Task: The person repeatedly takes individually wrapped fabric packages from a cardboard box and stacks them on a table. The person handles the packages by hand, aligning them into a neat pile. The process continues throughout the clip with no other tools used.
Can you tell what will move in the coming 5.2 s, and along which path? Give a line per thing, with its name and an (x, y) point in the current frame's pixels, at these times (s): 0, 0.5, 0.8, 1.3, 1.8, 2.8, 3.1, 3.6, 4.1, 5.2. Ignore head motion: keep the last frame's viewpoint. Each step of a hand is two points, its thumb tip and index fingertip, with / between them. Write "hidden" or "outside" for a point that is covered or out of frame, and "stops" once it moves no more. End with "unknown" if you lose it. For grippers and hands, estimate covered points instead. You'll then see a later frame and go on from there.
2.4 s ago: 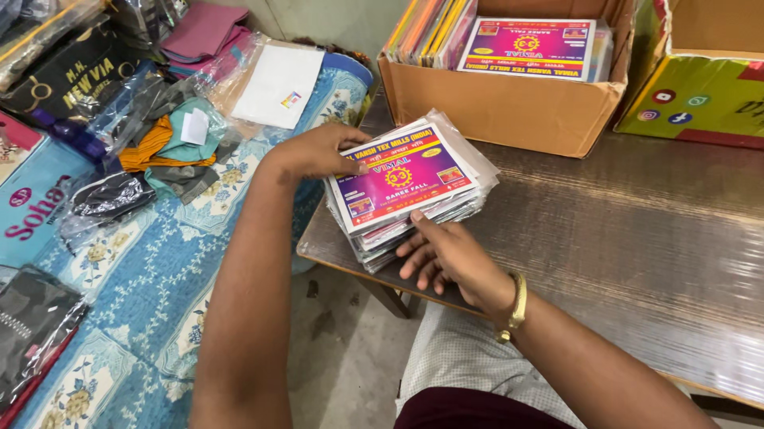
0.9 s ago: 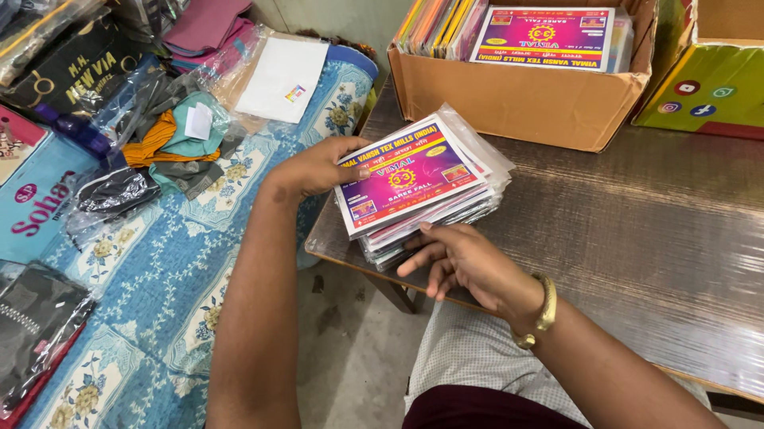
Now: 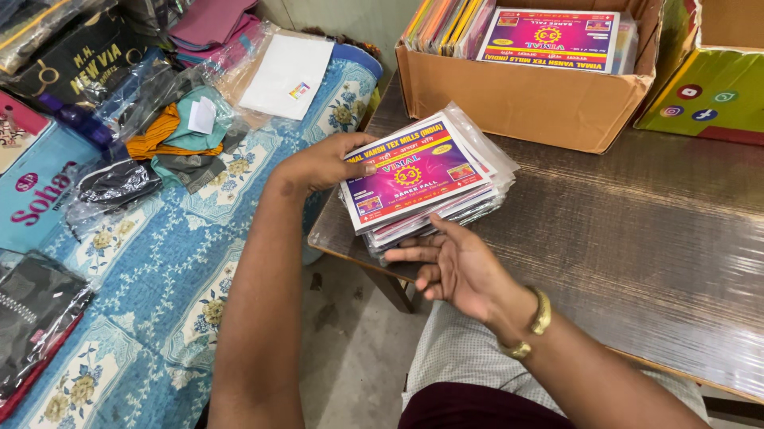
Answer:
stack of wrapped fabric packages: (420, 179) (424, 176) (423, 167) (426, 161) (424, 158) (405, 106) (423, 146) (405, 180) stops
left hand: (377, 172)/(384, 153) (383, 168)/(388, 151) (382, 167)/(388, 151) (387, 163)/(392, 147) (385, 161)/(382, 135) (370, 152)/(342, 131) (311, 154)/(344, 150) (358, 190)/(313, 178) (325, 195)/(332, 173) (414, 237)/(323, 199)
right hand: (438, 214)/(405, 243) (419, 204)/(411, 236) (400, 201)/(396, 225) (411, 181)/(403, 200) (407, 184)/(414, 196) (437, 147)/(431, 131) (469, 132)/(457, 133) (451, 143)/(447, 141) (474, 118)/(440, 130) (481, 134)/(453, 126)

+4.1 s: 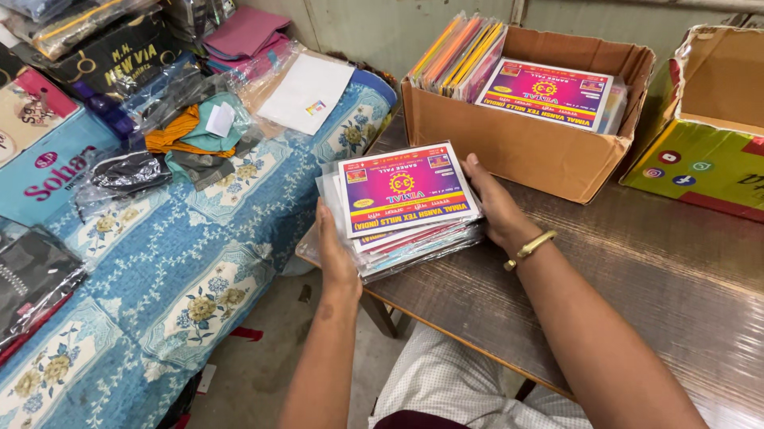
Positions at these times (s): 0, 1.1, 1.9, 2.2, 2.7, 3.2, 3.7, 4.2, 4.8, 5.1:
left hand: (321, 209)/(331, 189) (399, 261)/(318, 213) (387, 274)/(326, 213) (388, 273)/(326, 214) (386, 276)/(314, 214) (382, 272)/(353, 234) (377, 272)/(355, 244) (378, 272)/(353, 242) (377, 262)/(350, 227) (374, 260)/(329, 217)
right hand: (471, 155)/(440, 162) (476, 171)/(452, 160) (463, 254)/(455, 158) (463, 255)/(456, 159) (463, 248)/(446, 162) (462, 243)/(459, 160) (467, 242)/(449, 175) (475, 241)/(455, 185) (462, 231)/(456, 162) (463, 223)/(457, 161)

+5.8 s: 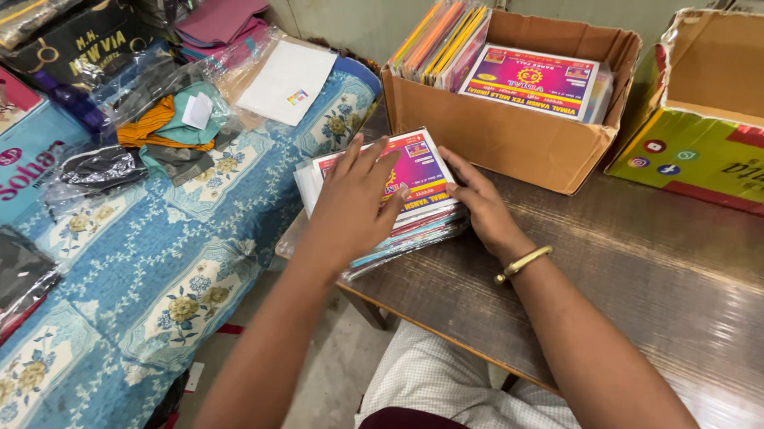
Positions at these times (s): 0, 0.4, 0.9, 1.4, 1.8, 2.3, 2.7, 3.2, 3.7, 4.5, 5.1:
stack of wrapped fabric packages: (380, 197) (377, 196) (383, 201) (389, 202) (373, 193) (365, 194) (358, 187) stops
maroon fabric package with pink label: (531, 81) (531, 81) (531, 81) (531, 81) (531, 81) (531, 81) (531, 81) (520, 88) (508, 72) (548, 17) (445, 184)
left hand: (403, 192)/(396, 155) (406, 203)/(402, 168) (297, 139)/(340, 160) (297, 185)/(333, 190) (303, 212)/(322, 207) (292, 218)/(311, 205) (337, 228)/(339, 211) (509, 157)/(512, 120) (501, 170)/(509, 118) (545, 162)/(531, 99) (416, 206)/(412, 176)
right hand: (448, 185)/(439, 152) (441, 188)/(435, 154) (468, 261)/(484, 239) (451, 214)/(479, 203) (429, 184)/(453, 168) (427, 177)/(447, 166) (548, 119)/(539, 113) (536, 130)/(535, 90) (530, 105)/(532, 85) (587, 42)/(584, 21) (487, 211)/(522, 145)

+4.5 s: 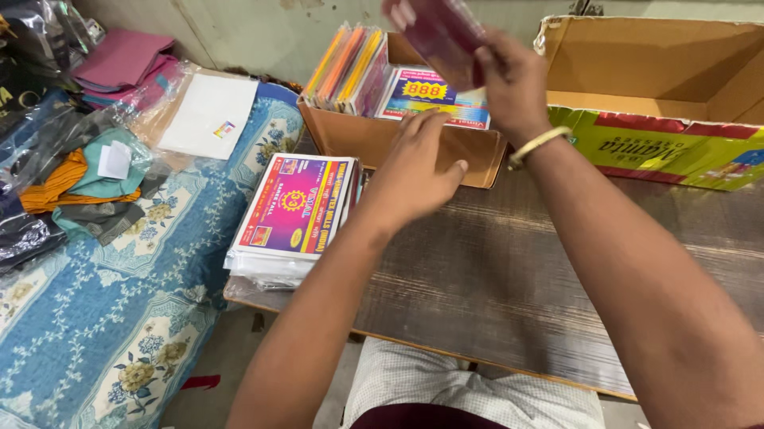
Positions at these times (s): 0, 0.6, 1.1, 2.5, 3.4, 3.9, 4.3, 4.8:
maroon fabric package with pink label: (437, 38) (370, 207) (447, 247) (390, 236) (390, 236) hidden hidden hidden
dark fabric package with 888 label: (432, 98) (432, 98) (432, 98) (434, 91) (432, 240) (412, 244) stops
left hand: (462, 164)/(440, 109) (357, 224)/(348, 196) (456, 312)/(445, 272) (426, 319)/(426, 289) (412, 310)/(401, 279) (407, 319)/(403, 295) (428, 309)/(438, 301) (434, 126)/(460, 94)
right hand: (477, 53)/(471, 35) (418, 219)/(435, 157) (478, 264)/(481, 239) (457, 119)/(473, 109) (478, 233)/(466, 234) (467, 243)/(433, 242) (465, 243)/(434, 227) (480, 218)/(477, 191)

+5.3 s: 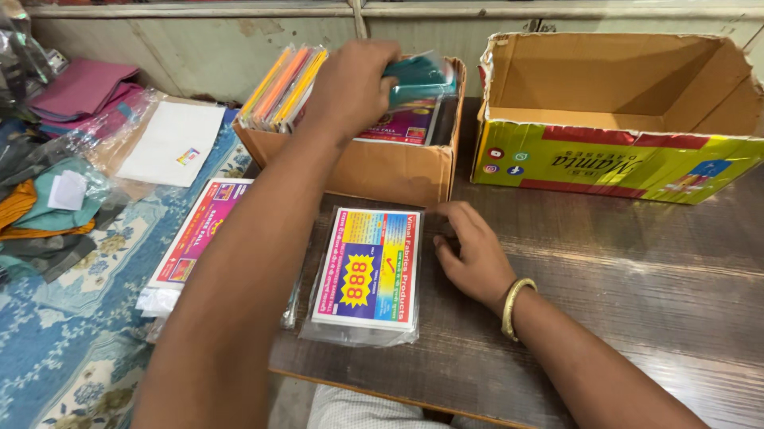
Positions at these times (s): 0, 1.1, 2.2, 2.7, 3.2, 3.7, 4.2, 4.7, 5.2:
teal fabric package with 888 label: (412, 79) (380, 271) (378, 269) (379, 271) (373, 276) (373, 276) (373, 276) (373, 276) hidden
gray fabric package with pink label: (403, 123) (403, 123) (403, 123) (403, 123) (403, 123) (393, 116) (412, 108) (445, 183) (388, 267)
left hand: (395, 82)/(396, 65) (322, 322)/(325, 279) (335, 330)/(329, 299) (323, 343)/(324, 292) (382, 126)/(398, 94) (372, 143)/(390, 111) (389, 125)/(381, 109) (380, 179)/(390, 171) (348, 314)/(347, 277)
right hand: (440, 241)/(435, 213) (419, 260)/(415, 247) (424, 265)/(421, 259) (424, 250)/(430, 245) (432, 239)/(434, 240) (431, 245)/(431, 245) (440, 233)/(432, 238) (452, 219)/(437, 232) (432, 238)/(431, 214)

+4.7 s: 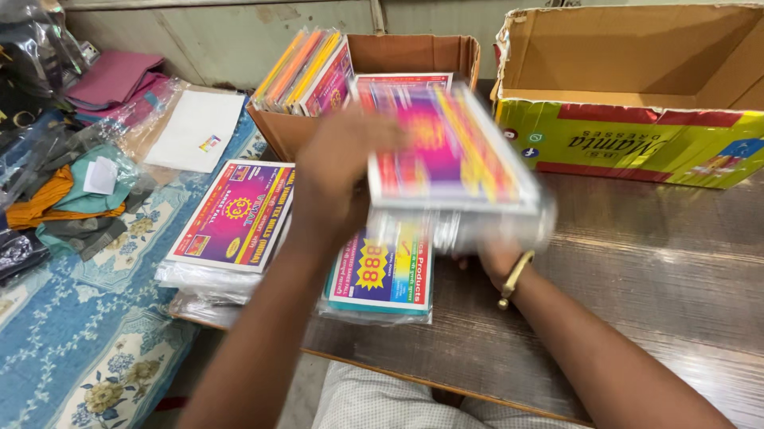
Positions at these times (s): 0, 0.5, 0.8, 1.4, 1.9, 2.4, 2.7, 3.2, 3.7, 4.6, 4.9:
gray fabric package with pink label: (444, 155) (397, 248) (395, 252) (392, 248) (390, 248) (386, 250) (386, 250) (386, 250) hidden hidden hidden
dark fabric package with pink label: (406, 82) (406, 82) (406, 82) (406, 82) (406, 82) (406, 82) (414, 99) (405, 52) (394, 239) (396, 245) (395, 245)
left hand: (387, 159)/(398, 151) (358, 294)/(356, 259) (345, 320)/(350, 282) (345, 321)/(346, 285) (340, 327)/(344, 283) (387, 114)/(391, 81) (400, 121)/(416, 94) (369, 82)/(383, 73) (350, 259)/(378, 242) (365, 323)/(376, 299) (370, 306)/(347, 266)
right hand: (465, 204)/(449, 218) (444, 223)/(443, 199) (442, 223)/(437, 222) (437, 233)/(430, 228) (435, 231)/(435, 229) (440, 226)/(438, 222) (438, 229)/(436, 224) (443, 225)/(437, 224) (448, 221)/(447, 202) (449, 238)/(447, 236) (448, 231)/(455, 226)

